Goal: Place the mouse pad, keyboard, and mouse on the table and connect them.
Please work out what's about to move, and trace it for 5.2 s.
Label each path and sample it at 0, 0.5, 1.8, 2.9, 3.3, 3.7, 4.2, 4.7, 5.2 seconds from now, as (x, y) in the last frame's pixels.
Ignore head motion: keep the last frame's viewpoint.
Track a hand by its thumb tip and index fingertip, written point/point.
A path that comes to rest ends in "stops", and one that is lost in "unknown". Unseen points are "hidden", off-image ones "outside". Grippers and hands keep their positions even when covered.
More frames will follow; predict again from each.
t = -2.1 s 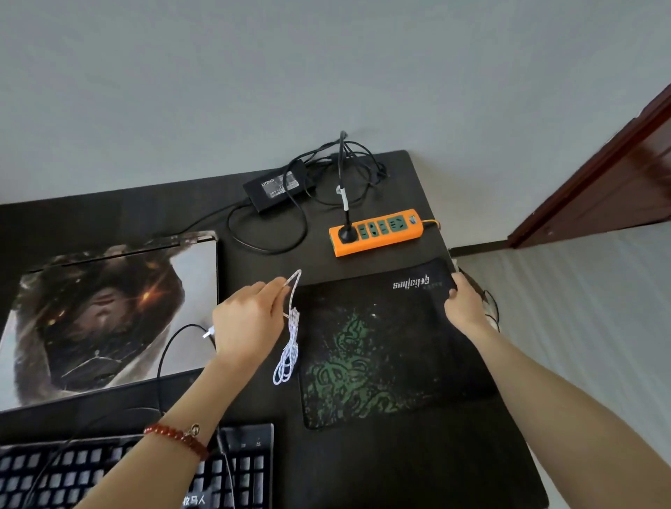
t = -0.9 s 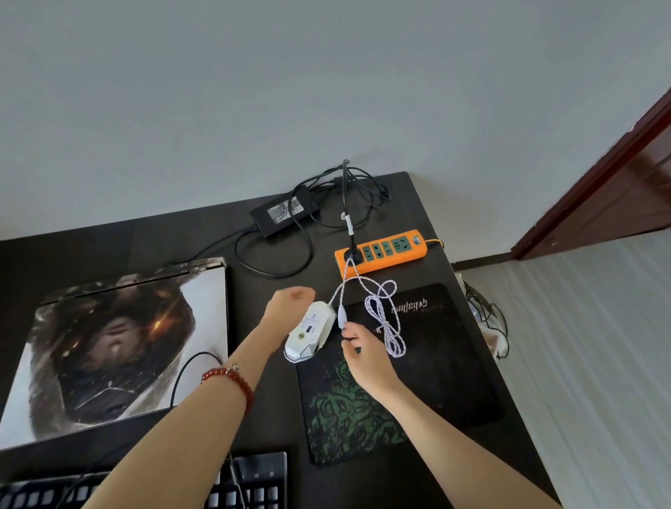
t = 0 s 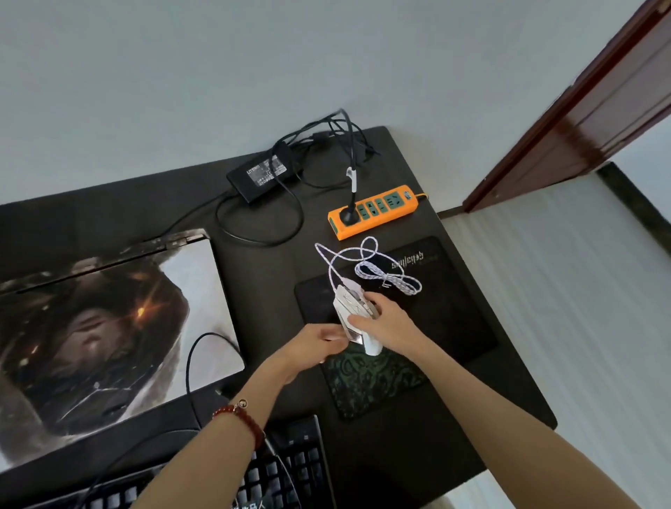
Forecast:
white wired mouse: (356, 315) (395, 328) (403, 323) stops
left hand: (347, 336)/(356, 328) (339, 270)/(316, 255) (290, 207)/(303, 199) (256, 247)/(258, 234) (260, 276)/(258, 263) (253, 266)/(253, 257) (302, 261)/(300, 252) (285, 267)/(291, 258) (238, 244)/(248, 235)
right hand: (349, 318)/(360, 296) (384, 336)/(410, 308) (357, 254)/(342, 234) (373, 223)/(366, 231) (386, 228)/(380, 224) (391, 247)/(386, 241) (367, 252)/(360, 249) (357, 253)/(347, 261) (270, 169)/(259, 173)

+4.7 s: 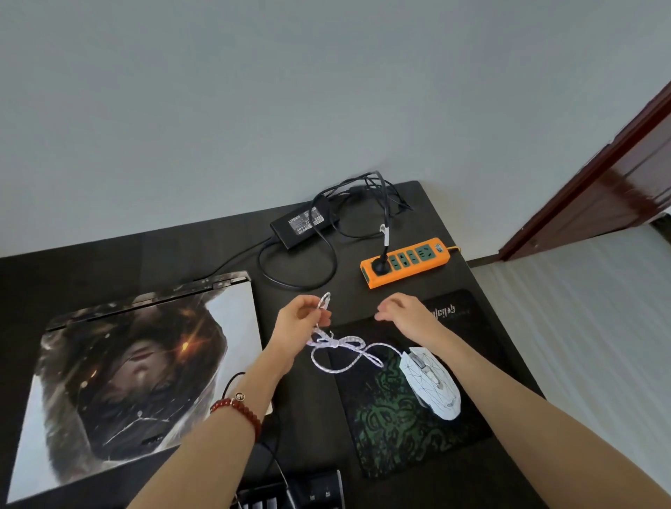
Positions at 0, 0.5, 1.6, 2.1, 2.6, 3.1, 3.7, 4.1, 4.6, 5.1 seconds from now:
white wired mouse: (431, 383) (431, 383) (431, 383) (431, 383) (431, 383) (431, 383) (418, 365) (416, 364) (432, 366) (432, 366)
black wired keyboard: (294, 493) (294, 493) (294, 493) (294, 493) (294, 493) (294, 493) (294, 493) (294, 493) outside outside
left hand: (317, 313)/(322, 306) (276, 290)/(285, 282) (252, 339)/(234, 317) (251, 339)/(234, 318) (252, 339)/(236, 317) (250, 340)/(235, 319) (335, 332)/(334, 306) (344, 349)/(347, 322) outside outside
right hand: (386, 304)/(376, 311) (310, 225)/(299, 228) (284, 330)/(274, 326) (286, 327)/(274, 324) (282, 331)/(269, 324) (314, 338)/(302, 316) (403, 378)/(415, 338) (398, 380)/(420, 337) outside/(270, 468) outside/(248, 443)

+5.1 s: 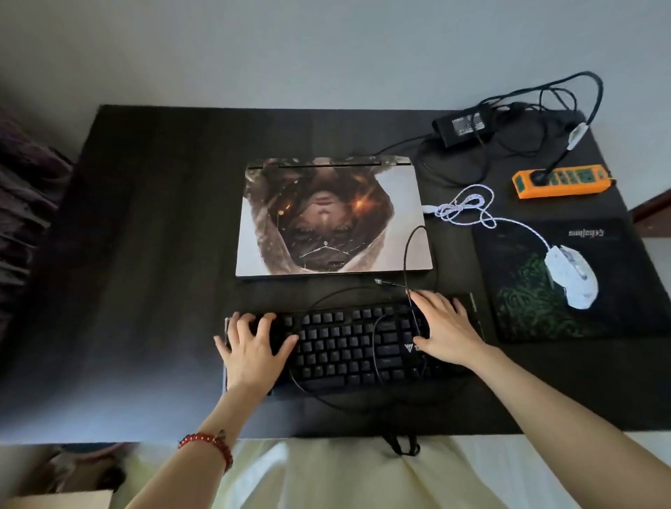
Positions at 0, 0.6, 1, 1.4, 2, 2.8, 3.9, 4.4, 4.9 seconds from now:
black wired keyboard: (348, 342) (330, 345) (324, 351) stops
left hand: (293, 334)/(271, 314) (261, 328)/(255, 310) (262, 268)/(260, 258) (182, 204)/(208, 226) (96, 229)/(108, 228) (147, 214)/(156, 193) (221, 232)/(232, 221) (229, 231)/(235, 220) (230, 228)/(237, 219)
right hand: (412, 337)/(410, 287) (403, 317)/(406, 299) (395, 241)/(395, 219) (242, 202)/(230, 180) (143, 218)/(133, 185) (260, 274)/(257, 270) (266, 251)/(258, 228) (257, 233)/(259, 211) (254, 234)/(260, 211)

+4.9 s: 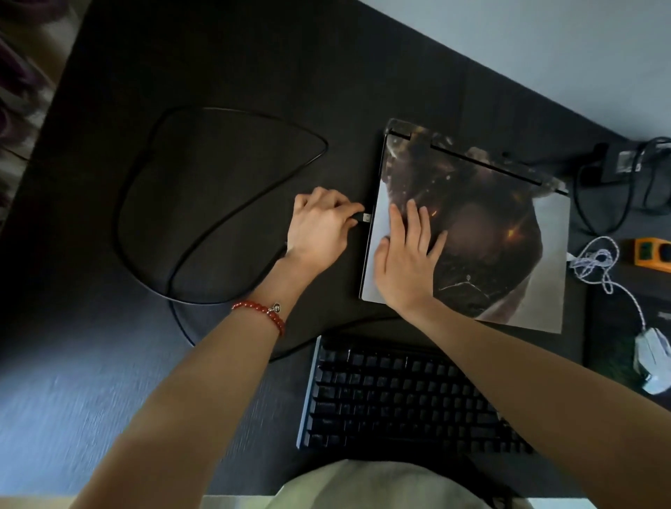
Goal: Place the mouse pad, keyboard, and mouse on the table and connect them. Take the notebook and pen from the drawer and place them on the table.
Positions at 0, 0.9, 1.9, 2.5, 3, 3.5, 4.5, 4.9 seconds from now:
black wired keyboard: (421, 399) (421, 399) (421, 399) (446, 402) (476, 437) outside hidden hidden
left hand: (349, 217)/(358, 204) (350, 218)/(356, 202) (354, 220)/(358, 198) (362, 356)/(337, 321) (378, 367)/(357, 327) outside outside outside
right hand: (387, 239)/(394, 205) (385, 240)/(393, 207) (385, 240)/(391, 208) (502, 392)/(523, 363) (518, 408)/(533, 376) outside outside outside

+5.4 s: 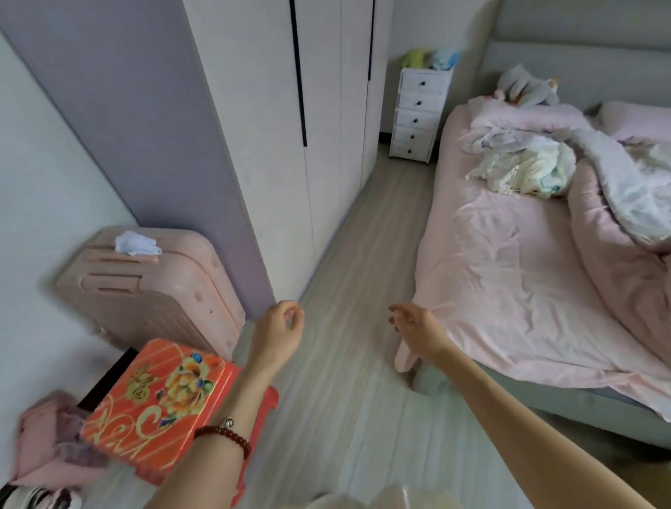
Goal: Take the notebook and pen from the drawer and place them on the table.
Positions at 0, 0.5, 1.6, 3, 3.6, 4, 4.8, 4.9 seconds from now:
left hand: (298, 312)/(299, 309) (369, 163)/(369, 166) (423, 68)/(422, 71) (422, 84)/(420, 87) (412, 83)/(411, 83) (413, 87)/(407, 85) (413, 82)/(412, 83) (413, 80)/(412, 82)
right hand: (397, 315)/(387, 312) (419, 184)/(413, 188) (449, 79)/(445, 83) (440, 79)/(442, 74) (434, 89)/(431, 88) (431, 85)/(430, 88) stops

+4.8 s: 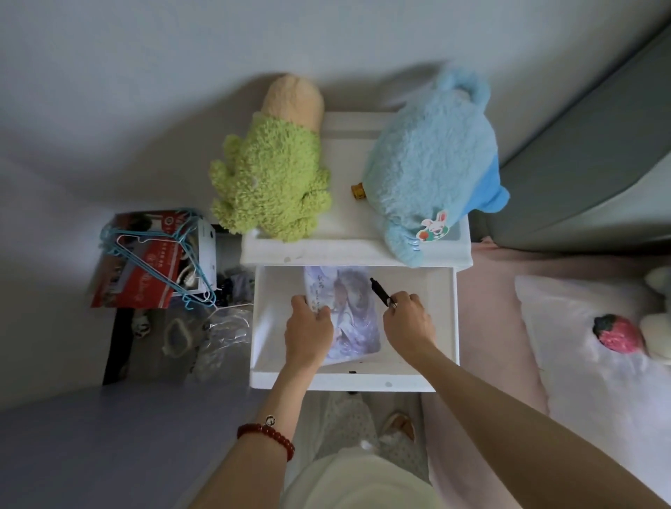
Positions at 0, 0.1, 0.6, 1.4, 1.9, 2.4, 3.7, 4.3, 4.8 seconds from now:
white plastic drawer: (354, 327) (354, 327) (354, 327) (359, 324) (361, 289) (373, 302) hidden hidden hidden
purple illustrated notebook: (342, 313) (347, 317) (350, 356) (200, 315) (213, 287) (271, 283) hidden hidden hidden
black pen: (385, 297) (385, 300) (332, 355) (195, 378) (207, 347) (232, 328) hidden hidden hidden
left hand: (320, 303)/(314, 305) (320, 312)/(315, 310) (335, 381)/(338, 353) (195, 360)/(184, 351) (213, 345)/(199, 337) (231, 292)/(230, 315) unknown
right hand: (398, 306)/(393, 301) (399, 311)/(388, 304) (362, 366)/(345, 350) (369, 400)/(338, 370) (361, 326)/(323, 306) (337, 293)/(345, 255) unknown

